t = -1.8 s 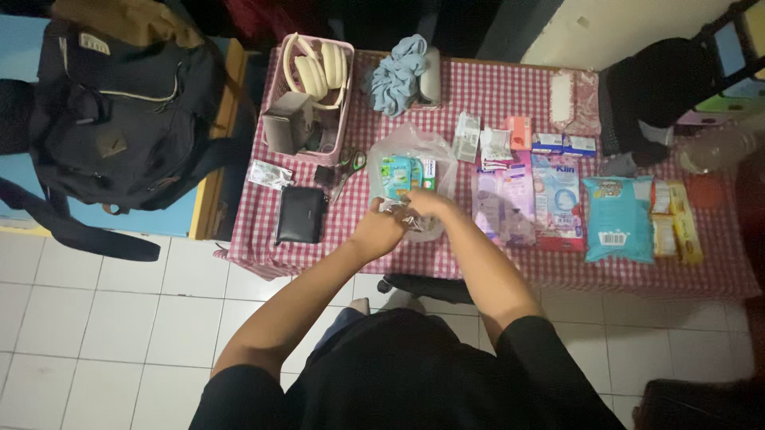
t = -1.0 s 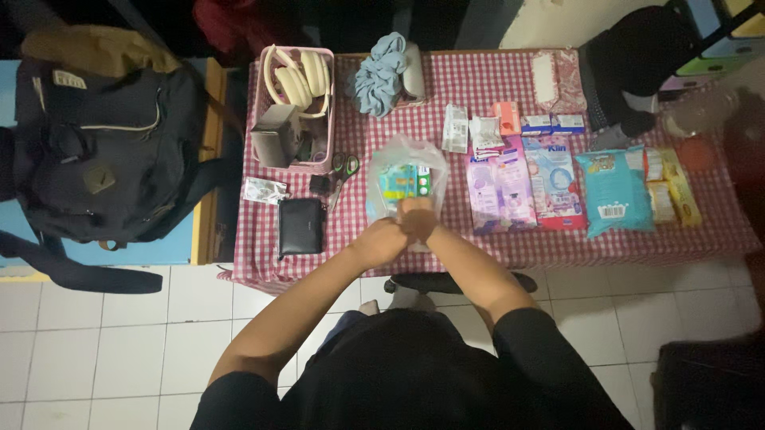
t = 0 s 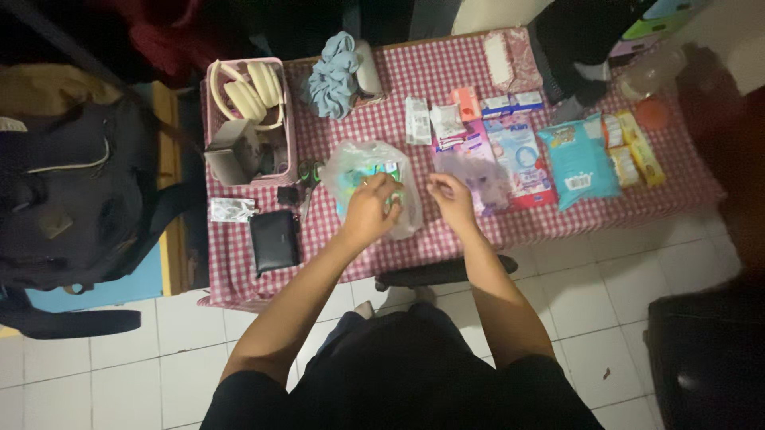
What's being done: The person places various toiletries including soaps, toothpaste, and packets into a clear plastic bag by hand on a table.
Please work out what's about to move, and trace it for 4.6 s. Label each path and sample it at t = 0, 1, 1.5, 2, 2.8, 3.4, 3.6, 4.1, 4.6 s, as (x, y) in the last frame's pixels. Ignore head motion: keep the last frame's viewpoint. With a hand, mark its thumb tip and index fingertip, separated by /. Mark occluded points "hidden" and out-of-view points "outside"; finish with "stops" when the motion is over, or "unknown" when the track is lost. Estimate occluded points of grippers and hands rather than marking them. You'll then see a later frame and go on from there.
clear plastic bag: (371, 189) (371, 189) (371, 189) (371, 189) (370, 183) (369, 171) (368, 171) (365, 167) (369, 178)
white and pink sachet bundle: (447, 123) (451, 121) (451, 119) (455, 135) (391, 177) (364, 146) (361, 145) (351, 138) (353, 145)
left hand: (398, 203)/(401, 188) (442, 213)/(436, 194) (444, 171)/(419, 156) (449, 163)/(431, 132) (342, 169)/(347, 159) (338, 150)/(344, 110) (339, 151)/(345, 113) (334, 154)/(338, 117) (375, 170)/(370, 146)
right hand: (430, 188)/(432, 179) (452, 126)/(455, 128) (465, 133)/(464, 137) (476, 147)/(464, 153) (403, 171)/(395, 177) (382, 138)/(372, 131) (360, 140)/(357, 144) (377, 166)/(371, 164) (388, 192)/(387, 176)

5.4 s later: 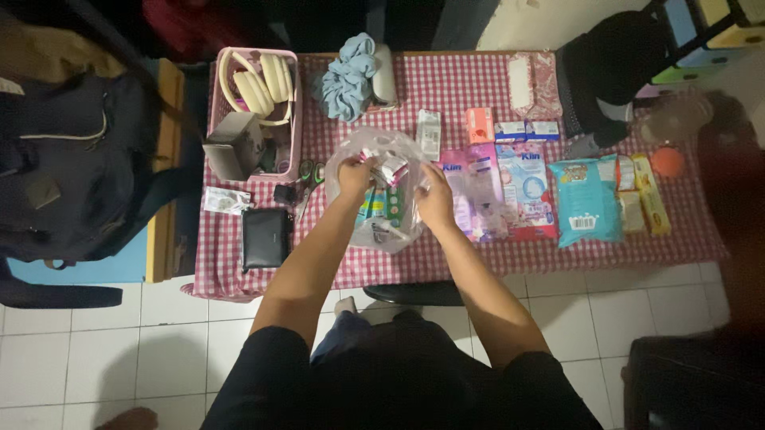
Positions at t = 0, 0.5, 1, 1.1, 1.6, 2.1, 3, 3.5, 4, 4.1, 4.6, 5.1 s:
long silver-white medicine strips: (428, 134) (428, 134) (428, 134) (428, 134) (428, 134) (449, 130) (505, 142) (501, 178) (440, 181) (423, 171) (381, 190) (365, 184)
left hand: (375, 158)/(371, 160) (361, 160)/(339, 158) (405, 181)/(393, 170) (425, 185)/(415, 177) (450, 167)/(433, 152) (452, 155)/(444, 155) (497, 170)/(497, 166) (475, 189)/(460, 174) (437, 184)/(434, 175) (423, 183)/(422, 172) (350, 203)/(342, 179) (341, 206)/(336, 172)
right hand: (419, 188)/(424, 164) (419, 197)/(425, 171) (423, 200)/(420, 186) (455, 188)/(452, 176) (520, 196)/(518, 189) (517, 204)/(512, 199) (528, 194)/(516, 193) (494, 178)/(492, 168) (448, 189)/(441, 166) (428, 188)/(444, 165) (378, 187)/(373, 179) (370, 175)/(367, 176)

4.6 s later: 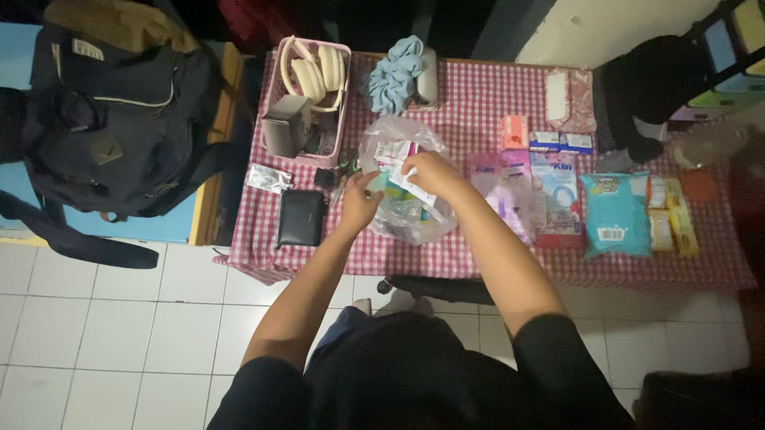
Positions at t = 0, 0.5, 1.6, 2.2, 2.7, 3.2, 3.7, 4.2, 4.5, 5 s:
clear plastic bag: (406, 179) (412, 182) (421, 189) (448, 178) (448, 178) (448, 178) (448, 178) (439, 184) (435, 192) (435, 191)
long silver-white medicine strips: (412, 184) (395, 181) (424, 177) stops
small salmon-orange box: (515, 131) (515, 131) (515, 131) (515, 131) (517, 133) (509, 129) (516, 130) (434, 198) (414, 199) (416, 198)
left hand: (380, 194)/(375, 170) (373, 195)/(371, 163) (398, 205)/(393, 195) (462, 186)/(456, 163) (469, 206)/(468, 186) (471, 204)/(467, 185) (464, 199)/(461, 182) (426, 230)/(427, 227) (428, 243)/(432, 239) (432, 248)/(438, 221)
right hand: (409, 181)/(405, 173) (400, 173)/(397, 173) (477, 206)/(479, 182) (535, 171)/(543, 161) (503, 162)/(507, 132) (498, 150)/(494, 137) (524, 158)/(529, 148) (442, 214)/(434, 187) (419, 210)/(412, 193) (466, 190)/(468, 179)

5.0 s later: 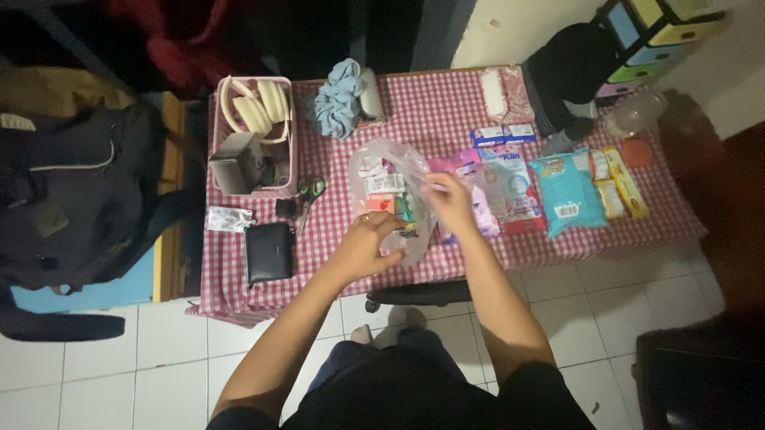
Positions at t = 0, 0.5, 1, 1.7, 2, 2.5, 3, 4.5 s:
clear plastic bag: (390, 199) (390, 199) (390, 199) (390, 199) (390, 199) (390, 199) (401, 189) (399, 184)
pink and purple Klin detergent packets: (466, 195) (462, 196) (475, 195) (468, 166) (453, 183) (405, 221) (397, 190) (392, 183)
left hand: (401, 254)/(402, 226) (432, 231)/(434, 209) (465, 229)/(465, 210) (463, 180)/(452, 159) (444, 186)/(442, 168) (378, 210)/(362, 187) (366, 212)/(354, 173) (431, 204)/(434, 183)
right hand: (427, 192)/(427, 181) (480, 223)/(486, 222) (485, 204)/(477, 205) (531, 196)/(513, 169) (482, 186)/(472, 181) (430, 206)/(422, 212) (412, 177)/(407, 169) (489, 221)/(504, 209)

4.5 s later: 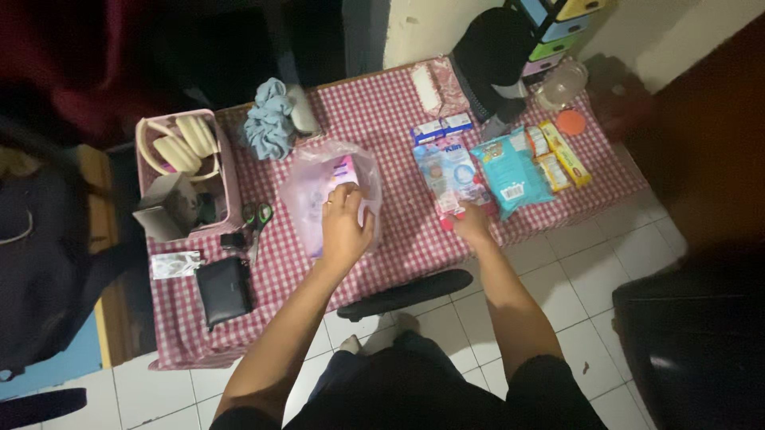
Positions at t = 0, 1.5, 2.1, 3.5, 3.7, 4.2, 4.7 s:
blue and red Klin detergent packets: (453, 179) (452, 210) (432, 185) (357, 198) (352, 191) (340, 188) (337, 193)
left hand: (368, 213)/(367, 192) (434, 209)/(445, 208) (429, 186)/(422, 170) (331, 240)/(335, 237) (342, 246)/(344, 237) (353, 243)/(361, 233) (345, 213)/(347, 203)
right hand: (444, 215)/(456, 199) (481, 224)/(466, 212) (456, 187)/(444, 184) (366, 179)/(363, 183) (355, 170)/(352, 172) (349, 187)/(347, 162) (369, 188)/(375, 167)

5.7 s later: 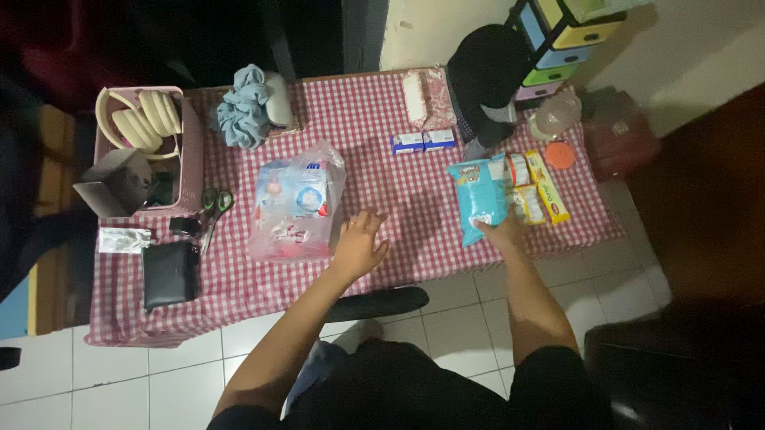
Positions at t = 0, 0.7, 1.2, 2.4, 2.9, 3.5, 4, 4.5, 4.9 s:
turquoise snack bag: (480, 197) (489, 199) (452, 208) (414, 201) (458, 207) (464, 197) stops
small blue and white box: (408, 143) (408, 143) (408, 143) (408, 143) (408, 143) (408, 143) (405, 145) (391, 158) (347, 182)
small blue and white box: (440, 139) (440, 139) (440, 139) (440, 139) (440, 139) (440, 139) (440, 140) (415, 156) (368, 193)
left hand: (387, 245)/(384, 215) (414, 241)/(409, 211) (380, 210)/(381, 188) (288, 212)/(272, 173) (372, 201)/(366, 168) (384, 197)/(378, 167) (386, 195)/(379, 164) (389, 200)/(381, 189) (357, 176)/(375, 177)
right hand: (474, 222)/(509, 199) (473, 226)/(508, 208) (449, 215)/(457, 216) (415, 203)/(427, 191) (464, 197)/(482, 173) (419, 155)/(425, 124) (412, 160)/(418, 132) (395, 171)/(405, 152) (354, 205)/(368, 174)

